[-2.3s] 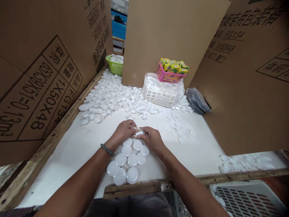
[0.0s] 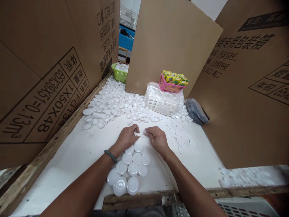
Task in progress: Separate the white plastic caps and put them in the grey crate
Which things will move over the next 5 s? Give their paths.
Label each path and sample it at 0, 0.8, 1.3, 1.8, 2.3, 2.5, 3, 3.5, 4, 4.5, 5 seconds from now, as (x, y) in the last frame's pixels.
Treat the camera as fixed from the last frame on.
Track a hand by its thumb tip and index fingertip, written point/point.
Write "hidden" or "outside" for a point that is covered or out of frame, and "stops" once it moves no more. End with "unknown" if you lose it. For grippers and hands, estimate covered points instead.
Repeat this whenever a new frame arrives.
white plastic cap: (137, 134) (140, 131) (138, 136) (137, 137) (139, 138) (139, 138) (139, 139) (136, 147) (135, 144) stops
white plastic cap: hidden hidden hidden hidden hidden hidden hidden (152, 137) (146, 126) (141, 128) (135, 133)
left hand: (138, 137)/(139, 133) (142, 134)/(140, 130) (140, 134)/(135, 131) (140, 133)/(135, 132) (140, 136)/(134, 133) (140, 135)/(135, 134) (141, 135)/(137, 134) (144, 143)/(141, 146) (140, 138)/(138, 132) (138, 139)/(139, 129) (139, 137)/(138, 128)
right hand: (146, 133)/(143, 134) (145, 131)/(143, 129) (138, 139)/(136, 132) (136, 139)/(140, 135) (138, 141)/(138, 134) (138, 140)/(138, 134) (139, 141)/(140, 134) (150, 141)/(150, 136) (144, 126)/(142, 125) (142, 127)/(140, 129) (139, 135)/(138, 140)

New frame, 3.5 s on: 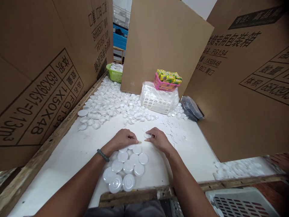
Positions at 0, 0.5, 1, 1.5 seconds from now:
white plastic cap: (148, 136) (142, 125) (137, 127) (131, 132)
left hand: (139, 141)/(137, 144) (136, 136)/(134, 131) (134, 138)/(134, 128) (135, 136)/(134, 127)
right hand: (146, 140)/(146, 134) (140, 125)/(137, 124) (138, 126)/(136, 128) (135, 134)/(134, 139)

